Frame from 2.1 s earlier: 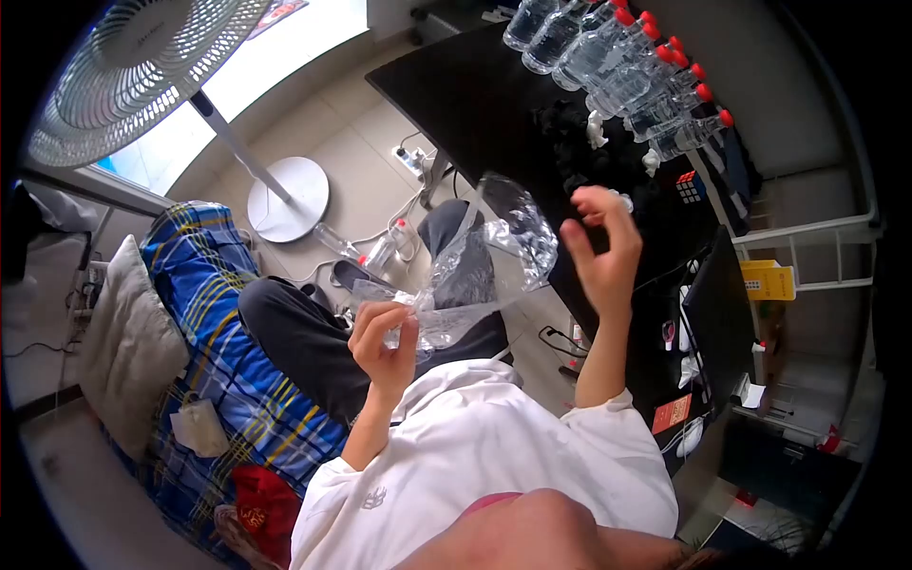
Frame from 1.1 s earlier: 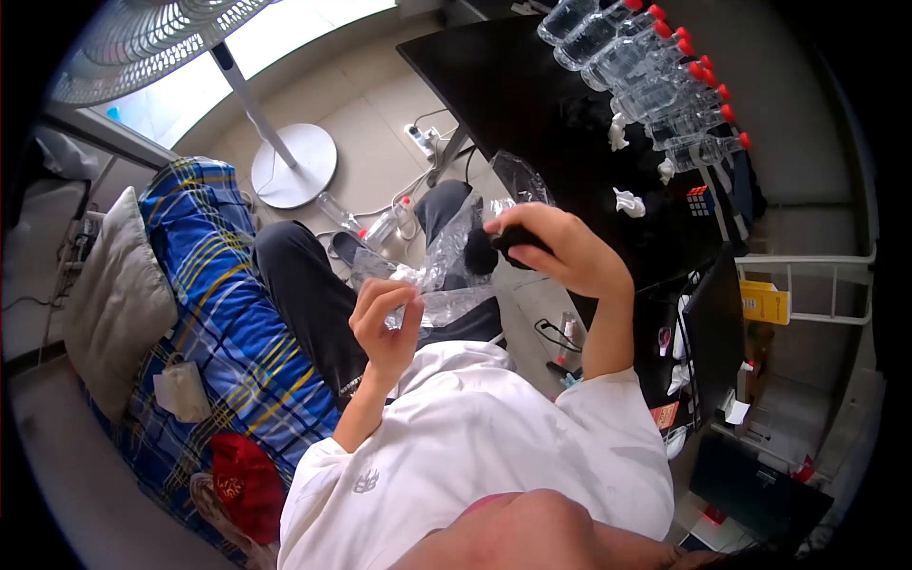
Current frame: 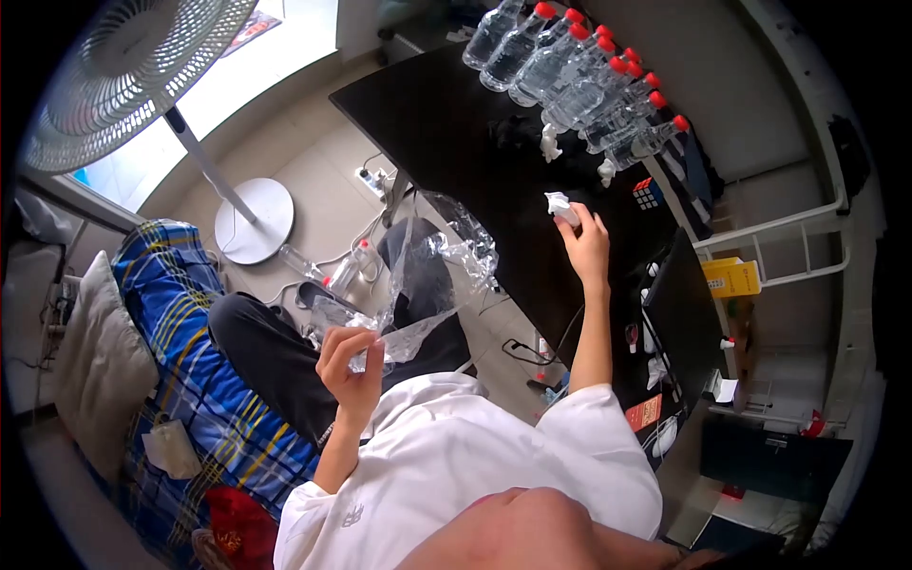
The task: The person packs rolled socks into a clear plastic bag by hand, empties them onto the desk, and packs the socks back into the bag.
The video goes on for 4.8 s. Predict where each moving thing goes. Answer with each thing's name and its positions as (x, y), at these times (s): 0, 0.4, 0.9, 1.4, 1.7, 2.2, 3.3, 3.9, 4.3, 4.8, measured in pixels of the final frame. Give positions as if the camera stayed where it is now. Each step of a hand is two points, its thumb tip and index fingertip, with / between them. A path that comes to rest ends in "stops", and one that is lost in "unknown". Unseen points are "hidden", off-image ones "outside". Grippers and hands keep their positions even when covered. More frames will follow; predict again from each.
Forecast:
clear plastic bag: (413, 285) (413, 295) (397, 302) (391, 300) (385, 301) (367, 308) (373, 316) (389, 309) (396, 305) (387, 309)
rolled white sock: (561, 208) (466, 277) (453, 270) (382, 296) (384, 290) (352, 318) hidden hidden hidden hidden
rolled black sock: hidden hidden hidden (477, 137) (477, 137) (501, 151) (394, 292) (408, 276) hidden hidden
rolled black sock: hidden hidden hidden hidden hidden hidden (533, 140) (533, 140) (533, 139) (427, 267)
left hand: (376, 336)/(371, 338) (393, 342)/(391, 341) (385, 343)/(381, 342) (379, 343)/(375, 342) (380, 345)/(375, 343) (370, 352)/(365, 354) (362, 357)/(360, 356) (367, 360)/(364, 359) (372, 358)/(369, 356) (377, 358)/(377, 355)
right hand: (559, 217)/(569, 205) (480, 287)/(478, 278) (472, 285)/(470, 272) (474, 254)/(478, 217) (440, 295)/(429, 244) (487, 157)/(505, 137) (411, 293)/(396, 229) (546, 162)/(570, 133) (520, 154)/(545, 122) (443, 281)/(425, 245)

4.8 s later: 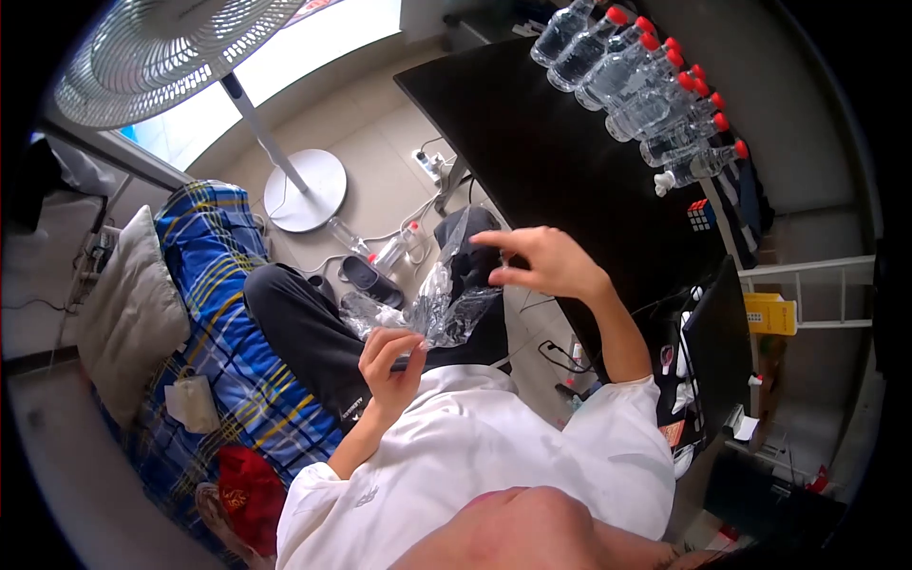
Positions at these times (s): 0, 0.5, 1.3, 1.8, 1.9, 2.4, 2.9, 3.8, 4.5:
clear plastic bag: (435, 296) (445, 290) (434, 303) (401, 274) (386, 261) (364, 271) (358, 277) (365, 270) (352, 269)
rolled black sock: (482, 261) (464, 248) hidden hidden hidden hidden hidden hidden hidden
rolled white sock: (664, 182) (665, 183) (426, 327) hidden hidden hidden hidden hidden hidden
left hand: (418, 344)/(418, 341) (415, 347)/(412, 347) (401, 360)/(398, 359) (342, 324)/(337, 320) (337, 305)/(330, 298) (339, 286)/(340, 288) (341, 279)/(343, 283) (346, 279)/(348, 282) (350, 281)/(351, 283)
right hand: (494, 277)/(481, 238) (612, 170)/(625, 145) (497, 243)/(488, 195) (476, 209)/(455, 182) (471, 196)/(454, 176) (562, 552)/(379, 510) (486, 513)/(338, 511) (570, 507)/outside (476, 546)/outside

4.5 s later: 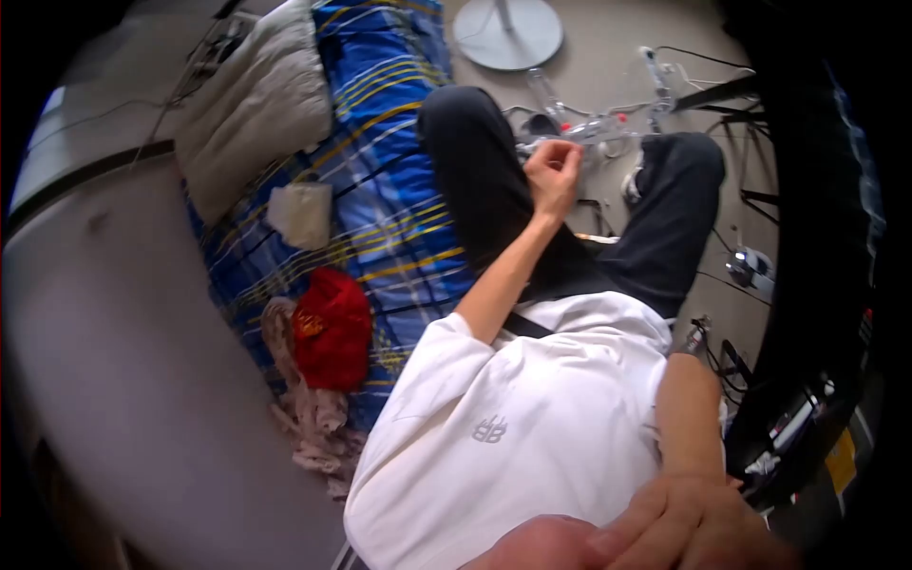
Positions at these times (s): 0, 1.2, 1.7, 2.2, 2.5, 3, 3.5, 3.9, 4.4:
clear plastic bag: (584, 135) (587, 153) (601, 150) (655, 152) (642, 177) (753, 153) (759, 142) (844, 163) hidden
left hand: (577, 147)/(575, 150) (573, 150)/(572, 153) (586, 152)/(583, 153) (606, 189)/(603, 187) (618, 198)/(610, 189) (559, 142)/(581, 139) (588, 128)/(655, 126) unknown

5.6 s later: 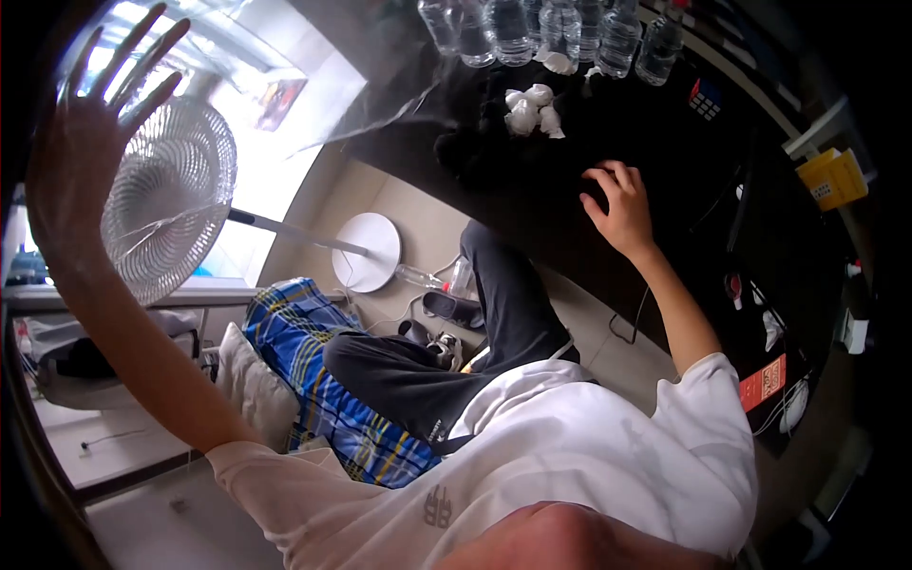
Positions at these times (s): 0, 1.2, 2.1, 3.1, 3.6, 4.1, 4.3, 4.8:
clear plastic bag: (256, 107) (352, 385) (385, 370) (410, 369) stops
left hand: (93, 171)/(99, 145) (279, 346)/(266, 350) (437, 364)/(446, 353) (458, 332)/(451, 314) (460, 333)/(457, 321) stops
right hand: (586, 193)/(589, 175) (413, 409)/(394, 412) (454, 363)/(420, 344) outside outside outside outside outside

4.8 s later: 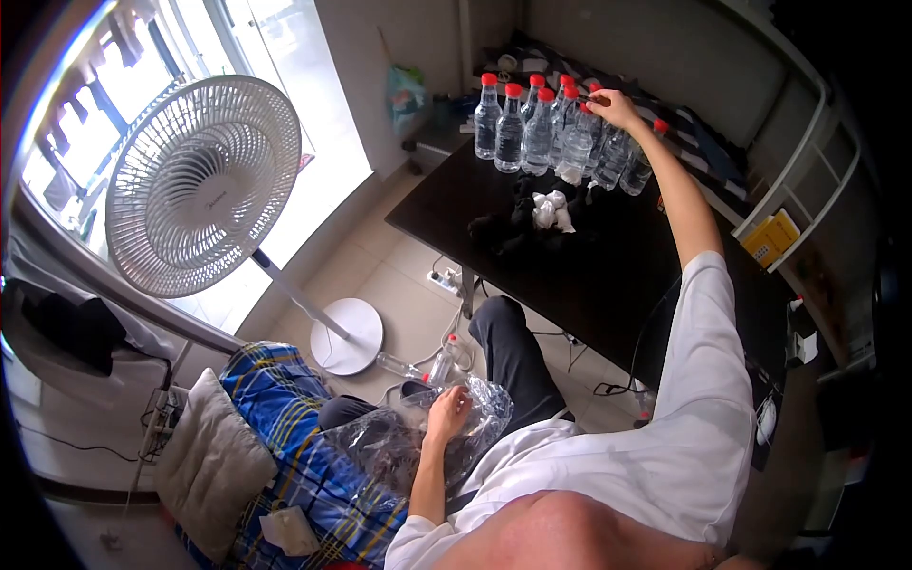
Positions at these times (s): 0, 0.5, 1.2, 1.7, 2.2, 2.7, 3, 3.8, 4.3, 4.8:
clear plastic bag: (416, 435) (413, 437) (449, 378) (456, 369) (457, 377) (435, 397) (429, 396) (435, 404) (419, 422) (415, 422)
rolled black sock: hidden hidden (582, 260) (582, 260) (582, 272) (552, 297) (756, 253) hidden hidden hidden
rolled black sock: hidden hidden hidden hidden hidden hidden (475, 234) (475, 234) (505, 268) (488, 385)
left hand: (469, 401)/(467, 393) (471, 399)/(469, 398) (418, 382)/(413, 377) (405, 374)/(396, 377) (433, 376)/(426, 378) (430, 394)/(424, 396) (420, 389)/(413, 392) (428, 397)/(422, 399) (425, 402)/(418, 403) (431, 404)/(422, 406)
right hand: (583, 105)/(587, 95) (583, 147)/(587, 135) (569, 274)/(584, 254) (573, 271)/(580, 249) (573, 279)/(578, 260) (551, 315)/(551, 281) (773, 281)/(775, 248) (513, 238)/(503, 200) (509, 280)/(507, 255) (481, 395)/(461, 381)

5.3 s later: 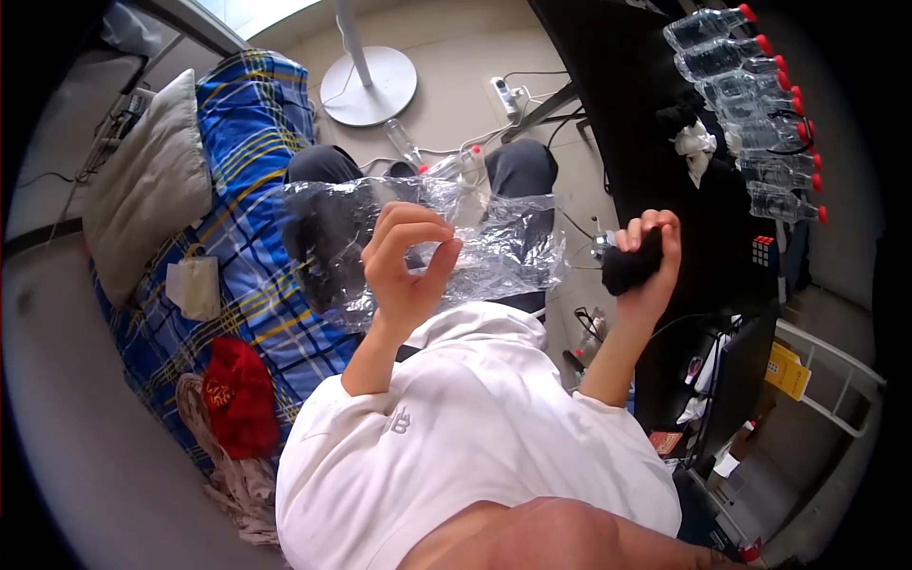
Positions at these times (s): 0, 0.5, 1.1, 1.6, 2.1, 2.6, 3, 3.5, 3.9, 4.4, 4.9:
clear plastic bag: (420, 249) (418, 247) (457, 248) (432, 244) (426, 243) (409, 249) (406, 252) (419, 249) (433, 240) (483, 246) (543, 288)
rolled white sock: (698, 165) (698, 165) (698, 165) (682, 178) (525, 247) (462, 234) (461, 234) (459, 233) (458, 233) (480, 198) hidden
rolled black sock: hidden hidden (719, 191) (705, 173) (561, 252) (562, 251) (560, 241) (559, 219) (532, 239) (574, 226) hidden
left hand: (455, 238)/(447, 234) (452, 235)/(443, 233) (468, 234)/(462, 230) (445, 231)/(435, 229) (472, 245)/(463, 243) (466, 255)/(455, 251) (460, 259)/(450, 257) (464, 251)/(457, 249) (461, 243)/(449, 240) (414, 262)/(392, 257) (414, 307)/(377, 288)
right hand: (674, 231)/(663, 224) (582, 238)/(599, 210) (698, 202)/(728, 172) (676, 179)/(693, 170) (539, 269)/(556, 224) (544, 252)/(552, 224) (532, 234)/(546, 211) (547, 199)/(563, 194) (522, 263)/(548, 187) (576, 276)/(581, 269) (633, 321)/(638, 310)

